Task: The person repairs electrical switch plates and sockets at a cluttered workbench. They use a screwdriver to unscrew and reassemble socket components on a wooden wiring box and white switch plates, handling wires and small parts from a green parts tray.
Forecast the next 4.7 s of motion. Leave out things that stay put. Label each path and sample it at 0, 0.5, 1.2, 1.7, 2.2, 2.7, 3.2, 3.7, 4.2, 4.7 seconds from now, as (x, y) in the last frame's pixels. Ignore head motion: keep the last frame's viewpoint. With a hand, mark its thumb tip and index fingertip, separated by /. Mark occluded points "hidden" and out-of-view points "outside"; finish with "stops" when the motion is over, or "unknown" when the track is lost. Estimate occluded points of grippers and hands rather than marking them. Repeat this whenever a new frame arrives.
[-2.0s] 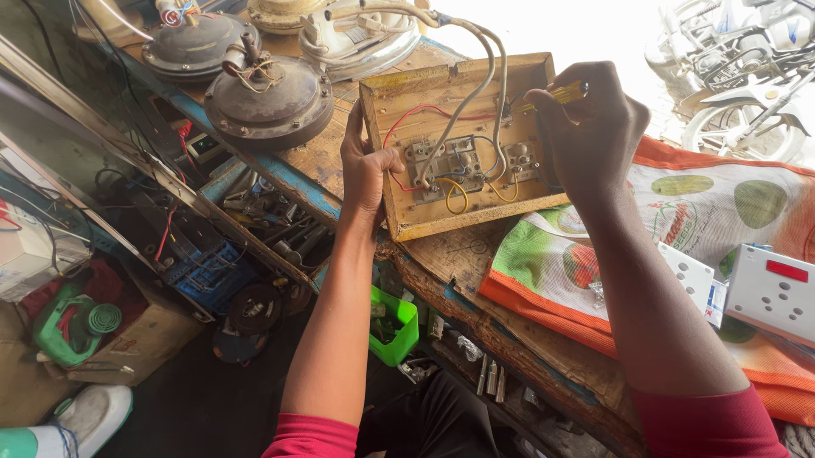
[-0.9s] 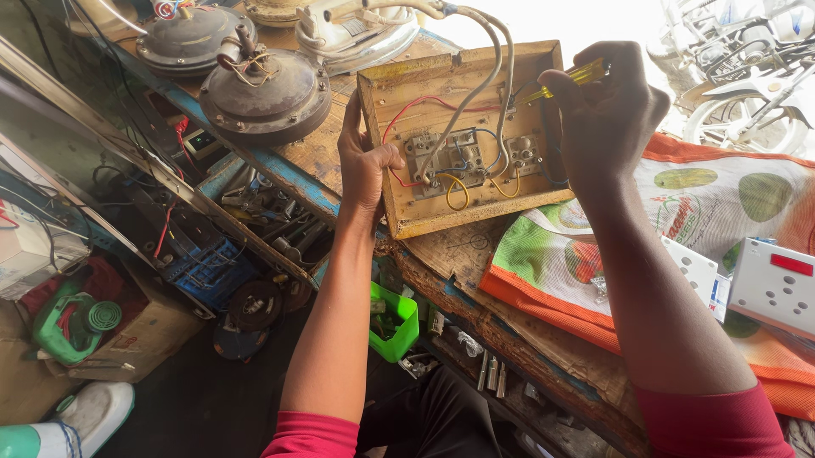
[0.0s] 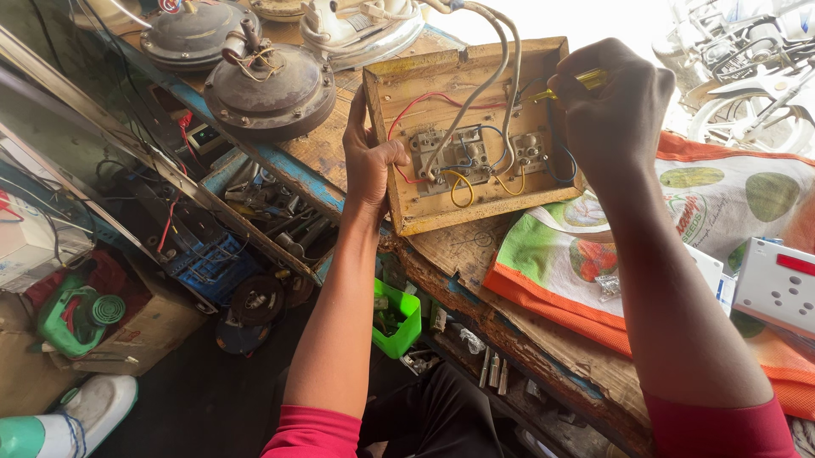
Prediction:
wooden switch box with wiring: (471, 136) (471, 136) (471, 136) (471, 135) (472, 136) (474, 133) (473, 129) (479, 121) stops
yellow screwdriver: (570, 85) (570, 90) (566, 82) (567, 83) (595, 59) (583, 108) (583, 115) stops
left hand: (398, 152)/(376, 81) (399, 153)/(374, 77) (398, 152)/(372, 78) (399, 154)/(371, 78) (397, 154)/(370, 79) (400, 150)/(369, 79) (543, 114)/(557, 95) (457, 116)/(439, 120) (497, 90)/(489, 92) (499, 93)/(495, 101)
right hand: (560, 76)/(563, 68) (547, 74)/(554, 61) (558, 81)/(559, 70) (556, 79)/(555, 69) (589, 78)/(611, 31) (550, 114)/(542, 116) (556, 117)/(549, 116) (563, 119)/(561, 115) (559, 117)/(556, 118) (557, 117)/(551, 120)

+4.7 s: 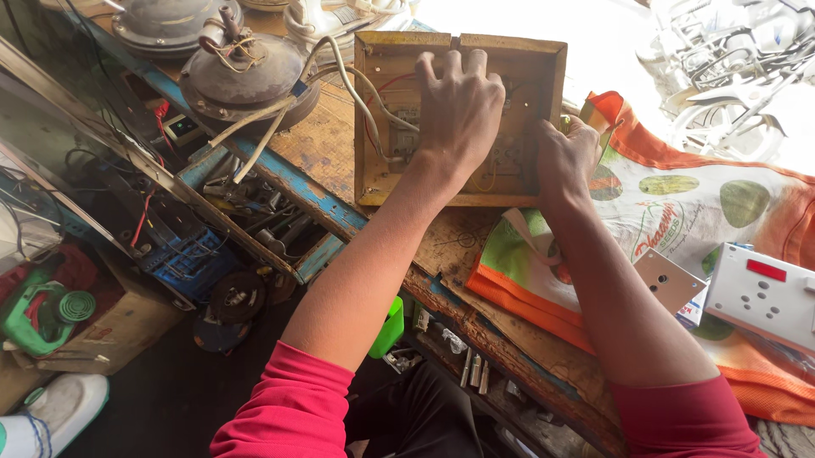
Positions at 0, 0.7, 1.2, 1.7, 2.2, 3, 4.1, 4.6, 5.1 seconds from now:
yellow screwdriver: (567, 125) (562, 123) (566, 118) (529, 113) (526, 113) (514, 123) (568, 114) stops
left hand: (485, 95)/(480, 102) (379, 87)/(322, 35) (372, 114)/(313, 49) (379, 119)/(330, 58) (375, 121)/(326, 60) (372, 119)/(319, 58) (493, 98)/(486, 90) (492, 98)/(493, 94) (500, 88)/(486, 99)
right hand: (542, 121)/(536, 124) (538, 123)/(538, 117) (541, 92)/(562, 107) (521, 102)/(531, 102) (523, 103)/(527, 105) (518, 110)/(514, 102) (546, 86)/(548, 110) (554, 89)/(552, 106) (551, 86)/(554, 106)

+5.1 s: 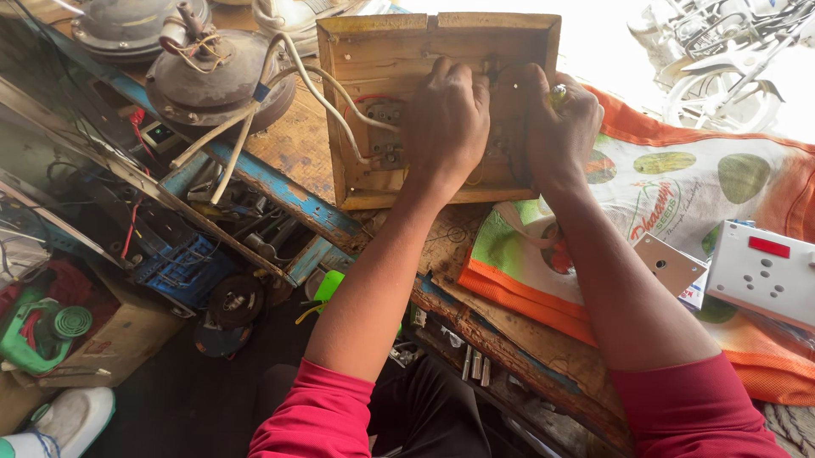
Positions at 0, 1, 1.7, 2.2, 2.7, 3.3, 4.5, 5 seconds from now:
yellow screwdriver: (556, 97) (558, 102) (563, 31) (528, 67) (523, 71) (506, 90) hidden (526, 91)
left hand: (478, 74)/(464, 87) (342, 102)/(338, 96) (369, 144)/(356, 117) (367, 144)/(353, 117) (366, 147)/(351, 118) (369, 154)/(348, 119) stops
right hand: (533, 68)/(539, 90) (536, 69)/(531, 94) (605, 22)/outside (513, 64)/(527, 53) (503, 70)/(520, 53) (493, 85)/(490, 94) (557, 66)/(552, 51) (527, 90)/(518, 77)

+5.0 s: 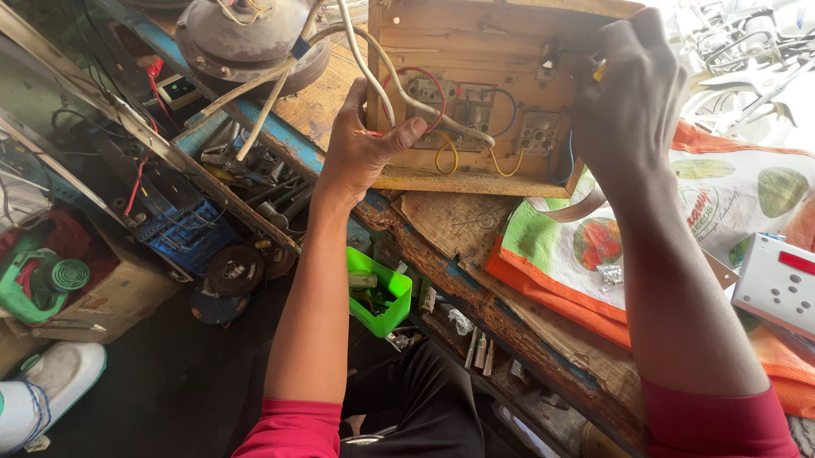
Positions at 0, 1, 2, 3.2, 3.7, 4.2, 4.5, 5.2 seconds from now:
yellow screwdriver: (600, 70) (619, 62) hidden (625, 33) (617, 37) (608, 55) (590, 51) (629, 42)
left hand: (423, 127)/(399, 83) (420, 117)/(403, 83) (565, 73)/outside (537, 24)/(548, 10) (537, 27)/(545, 12) (539, 32)/(544, 15) (539, 34)/(546, 16) (527, 30)/(550, 11)
right hand: (600, 69)/(594, 53) (606, 51)/(603, 51) (571, 73)/(560, 59) (600, 40)/(629, 23) (585, 42)/(614, 32) (586, 46)/(578, 60) (566, 49)/(586, 35) (611, 44)/(616, 44)

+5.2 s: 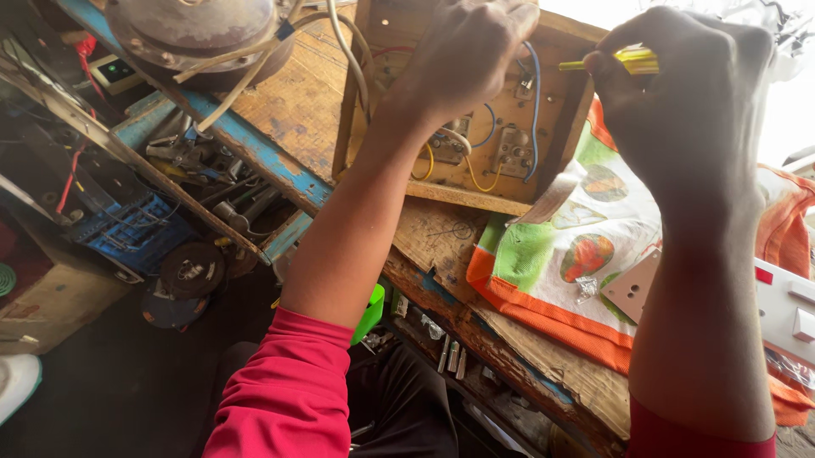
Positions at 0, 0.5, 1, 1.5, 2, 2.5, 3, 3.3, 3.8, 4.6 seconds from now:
yellow screwdriver: (618, 62) (600, 71) (591, 74) (579, 81) (573, 81) (566, 81) (591, 86) (562, 81) (563, 83) hidden
left hand: (508, 37)/(532, 19) (503, 37)/(508, 44) (506, 40)/(515, 40) (511, 38)/(532, 24) (521, 41)/(533, 39) (520, 47)/(543, 33) (519, 60)/(531, 43) (525, 65)/(529, 45) (527, 67)/(527, 51) (509, 71)/(513, 70)
right hand: (598, 63)/(604, 64) (580, 63)/(589, 59) (576, 67)/(584, 65) (558, 79)/(571, 74) (572, 87)/(569, 73) (595, 92)/(571, 75) (583, 96)/(590, 82) (603, 101)/(576, 80) (608, 93)/(579, 80) (637, 53)/(640, 36)

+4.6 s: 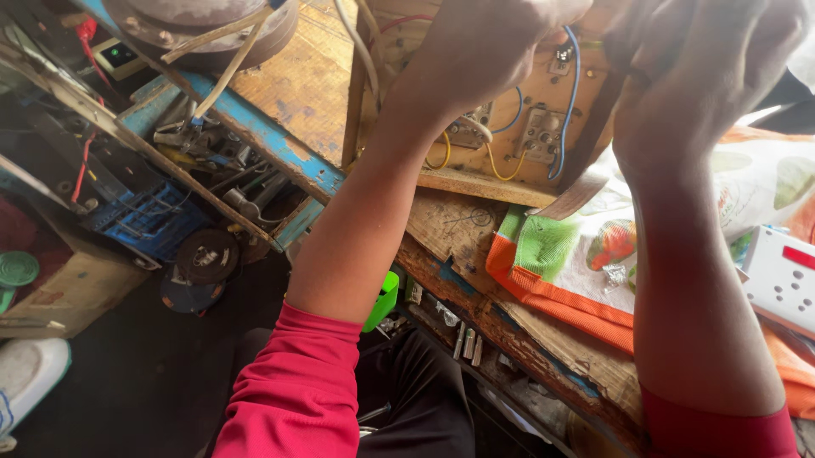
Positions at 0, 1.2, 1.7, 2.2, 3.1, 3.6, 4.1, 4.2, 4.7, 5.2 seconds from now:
wooden switch box with wiring: (489, 89) (517, 83) (559, 31) (693, 8) (411, 40) (495, 44) (480, 58) (481, 64) (477, 66) (484, 76)
yellow screwdriver: hidden (702, 100) hidden hidden (553, 213) (639, 24) (602, 2) (601, 7) (573, 38) (533, 107)
left hand: (538, 38)/(542, 37) (586, 55)/(579, 20) (585, 6)/outside (570, 46)/(571, 15) (516, 171)/(458, 62) (430, 115)/(422, 118) (419, 131)/(408, 99) (416, 140)/(401, 105) (407, 155)/(391, 122) (411, 163)/(389, 118)
right hand: (698, 9)/outside (648, 35)/(643, 38) outside outside (549, 187)/(466, 84) (652, 18)/outside outside (587, 1)/outside (545, 19)/outside (508, 111)/(531, 75)

